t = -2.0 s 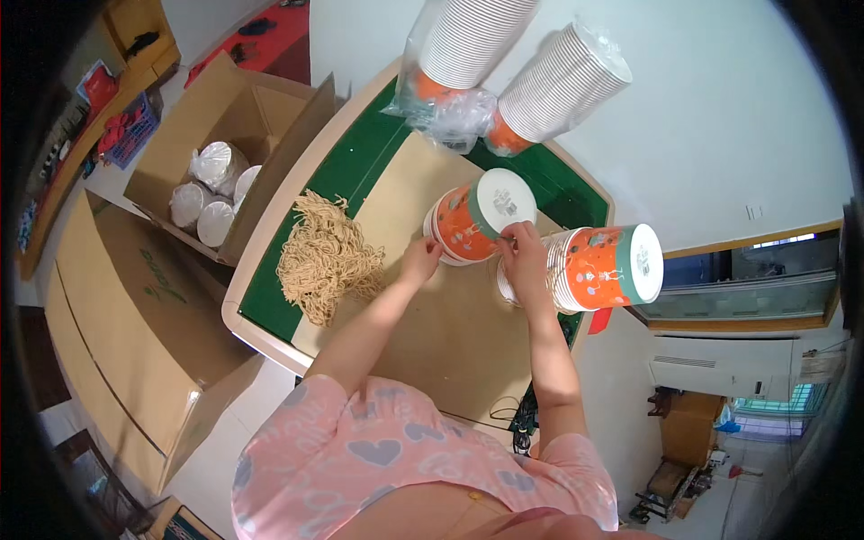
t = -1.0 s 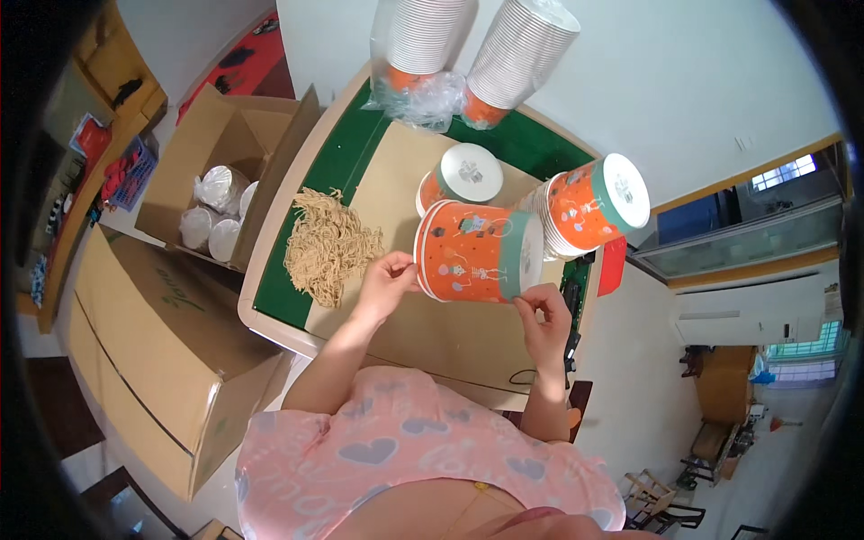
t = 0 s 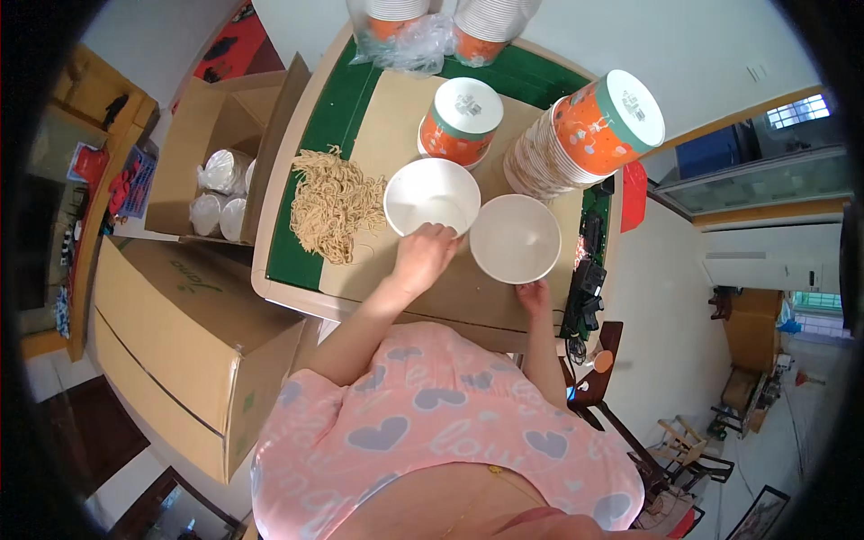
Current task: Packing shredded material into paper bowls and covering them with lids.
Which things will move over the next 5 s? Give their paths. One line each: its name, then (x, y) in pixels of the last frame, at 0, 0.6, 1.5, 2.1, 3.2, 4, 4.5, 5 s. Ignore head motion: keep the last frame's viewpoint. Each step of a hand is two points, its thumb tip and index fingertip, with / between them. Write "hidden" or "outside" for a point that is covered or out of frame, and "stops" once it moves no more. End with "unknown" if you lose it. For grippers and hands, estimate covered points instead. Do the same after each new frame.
orange paper bowl with white interior: (432, 200) (429, 209) (429, 209) (429, 209) (429, 209) (429, 209) (429, 209) (424, 219)
orange paper bowl with white interior: (514, 239) (529, 255) (518, 247) stops
strand of tan twine: hidden hidden (399, 282) (473, 295) (434, 278) (436, 288) (433, 285) (437, 260)
left hand: (450, 242)/(449, 240) (369, 267)/(367, 263) (358, 270)/(361, 263) (320, 231)/(321, 224) (428, 279)/(421, 248) (431, 290)/(427, 295) (433, 271)/(439, 262) (418, 259)/(436, 241)
right hand: (534, 267)/(532, 265) (524, 281)/(528, 273) (419, 286)/(414, 288) (493, 297)/(478, 300) (438, 289)/(441, 282) (443, 295)/(443, 290) (439, 291)/(440, 291) (439, 269)/(442, 266)

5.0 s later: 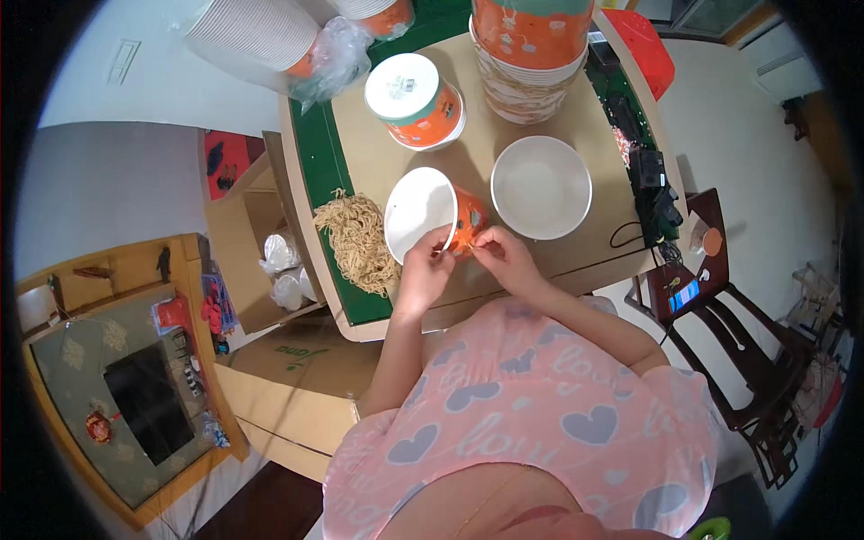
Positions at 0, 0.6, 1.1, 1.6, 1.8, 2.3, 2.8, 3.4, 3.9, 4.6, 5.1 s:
orange paper bowl with white interior: (432, 216) (437, 225) (434, 238) (439, 236) (440, 236) (436, 237) (430, 243) (417, 255) stops
strand of tan twine: (470, 244) (473, 251) (487, 245) (497, 241) (490, 240) (498, 240) (487, 238) (492, 235) stops
left hand: (448, 255)/(456, 229) (457, 271)/(465, 239) (479, 249)/(483, 238) (485, 243)/(483, 242) (483, 244)/(481, 235) (489, 238)/(488, 234) (487, 242)/(491, 244) (479, 231)/(487, 231) (488, 228)/(496, 245) (494, 236)/(500, 239) (498, 243)/(497, 239)
right hand: (476, 252)/(478, 247) (477, 255)/(480, 249) (489, 248)/(491, 244) (505, 244)/(503, 233) (508, 241)/(505, 230) (509, 243)/(505, 233) (495, 243)/(483, 221) (499, 243)/(496, 230) (510, 236)/(512, 233) (499, 250)/(499, 245) (503, 238)/(503, 234)

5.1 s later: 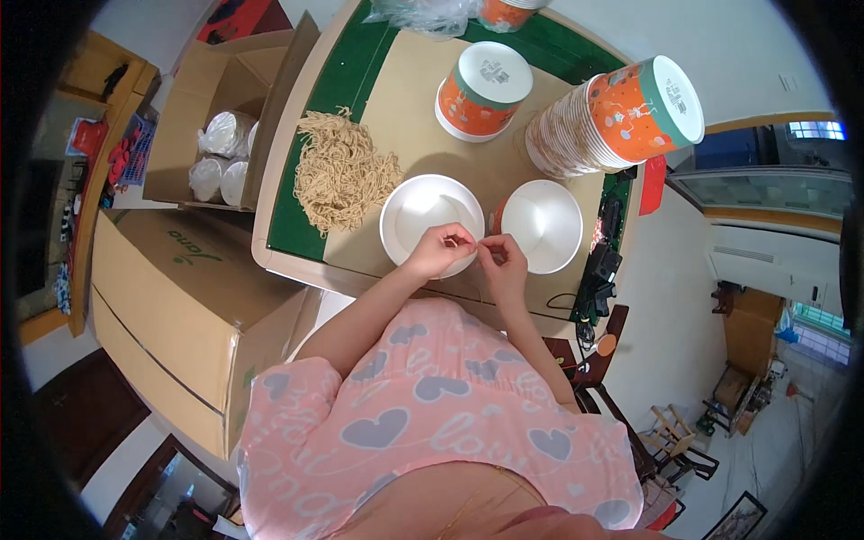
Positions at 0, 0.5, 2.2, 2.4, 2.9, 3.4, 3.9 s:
right hand: (480, 247)/(482, 245) (480, 248)/(495, 230) (475, 250)/(487, 227) stops

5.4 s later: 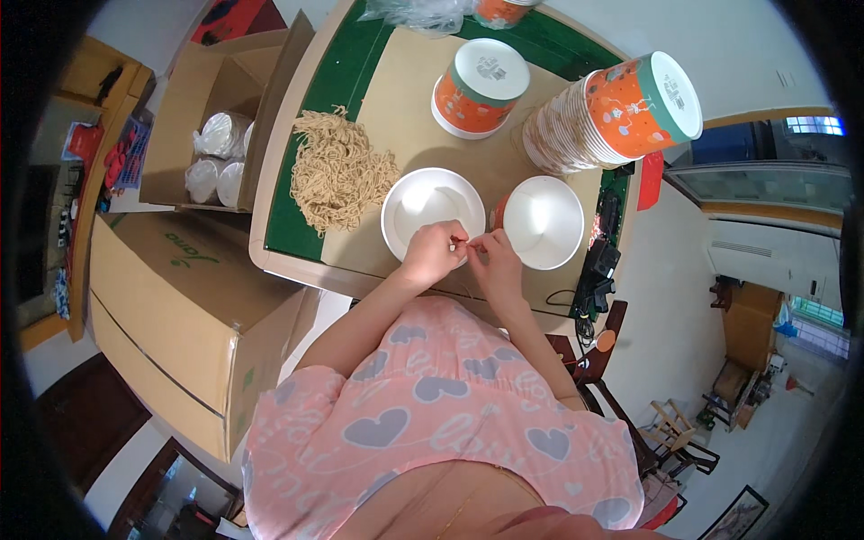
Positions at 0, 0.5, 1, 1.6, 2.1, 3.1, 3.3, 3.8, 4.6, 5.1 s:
orange paper bowl with white interior: (433, 217) (433, 217) (433, 217) (433, 217) (433, 217) (433, 217) (442, 204) (457, 177) (458, 184) (458, 184)
strand of tan twine: (466, 244) (462, 241) (458, 237) (458, 235) (464, 236) (456, 247) (466, 236) (476, 175) (436, 223) (441, 227)
left hand: (462, 243)/(462, 239) (458, 241)/(460, 237) (450, 229)/(449, 229) (453, 230)/(452, 228) (460, 234)/(458, 233) (435, 251)/(433, 248) (383, 213)/(396, 201) (465, 227)/(466, 217) (438, 238)/(449, 242) (441, 237)/(455, 240)
right hand: (472, 250)/(476, 246) (469, 246)/(473, 242) (469, 248)/(474, 243) (462, 245)/(468, 240) (468, 245)/(472, 236) (477, 251)/(479, 246) (484, 241)/(484, 237) (501, 209)/(501, 196) (481, 232)/(474, 224) (465, 242)/(455, 242)

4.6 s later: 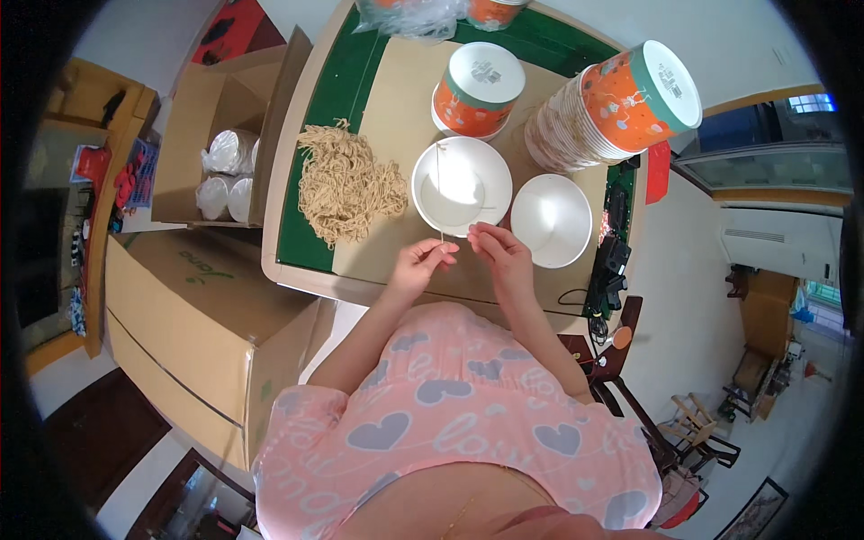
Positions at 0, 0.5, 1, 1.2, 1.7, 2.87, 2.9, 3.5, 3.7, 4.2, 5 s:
strand of tan twine: (441, 229) (447, 233) (445, 257) (441, 270) (435, 226) (430, 218) (430, 218) (423, 207) (424, 207) (429, 211) (430, 216)
left hand: (444, 245)/(455, 248) (447, 243)/(461, 245) (441, 247)/(451, 253) (433, 251)/(441, 254) (425, 240)/(431, 238) (469, 265)/(467, 265) (468, 264)/(466, 263) (471, 235)/(479, 226) (472, 238)/(480, 229) (480, 229)/(469, 239) (474, 254)/(471, 255)
right hand: (486, 236)/(479, 229) (471, 247)/(462, 248) (492, 232)/(485, 230) (483, 236)/(477, 236) (441, 260)/(439, 259) (475, 267)/(475, 263) (475, 266)/(474, 262) (483, 247)/(483, 247) (484, 244)/(484, 243) (486, 253)/(486, 254) (481, 258)/(479, 256)

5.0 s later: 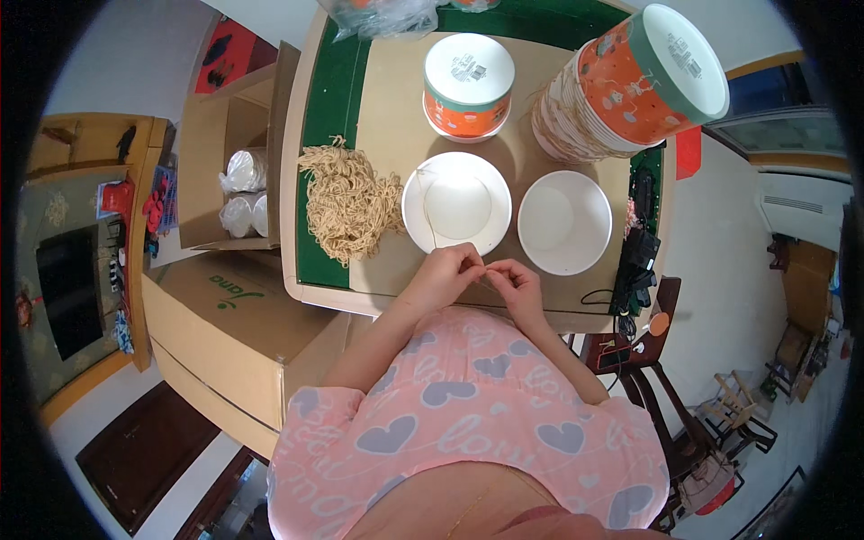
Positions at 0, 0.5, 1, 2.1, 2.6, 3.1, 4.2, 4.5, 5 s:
orange paper bowl with white interior: (456, 204) (456, 204) (456, 204) (452, 199) (453, 198) (452, 200) (450, 186) (454, 186) (460, 182)
strand of tan twine: (432, 232) (432, 236) (433, 233) (425, 216) (424, 215) (430, 241) (434, 222) (428, 240) (469, 208)
left hand: (481, 270)/(477, 269) (485, 268)/(480, 275) (482, 267)/(483, 262) (483, 239)/(481, 236) (477, 231)/(476, 228) (469, 265)/(471, 255) (490, 252)/(489, 238) (482, 254)/(479, 249) (472, 214)/(477, 214)
right hand: (489, 272)/(487, 269) (491, 272)/(491, 269) (491, 270)/(490, 267) (498, 271)/(499, 256) (490, 230)/(491, 222) (496, 223)/(495, 217) (483, 209)/(477, 199) (486, 220)/(476, 211) (488, 214)/(489, 210)

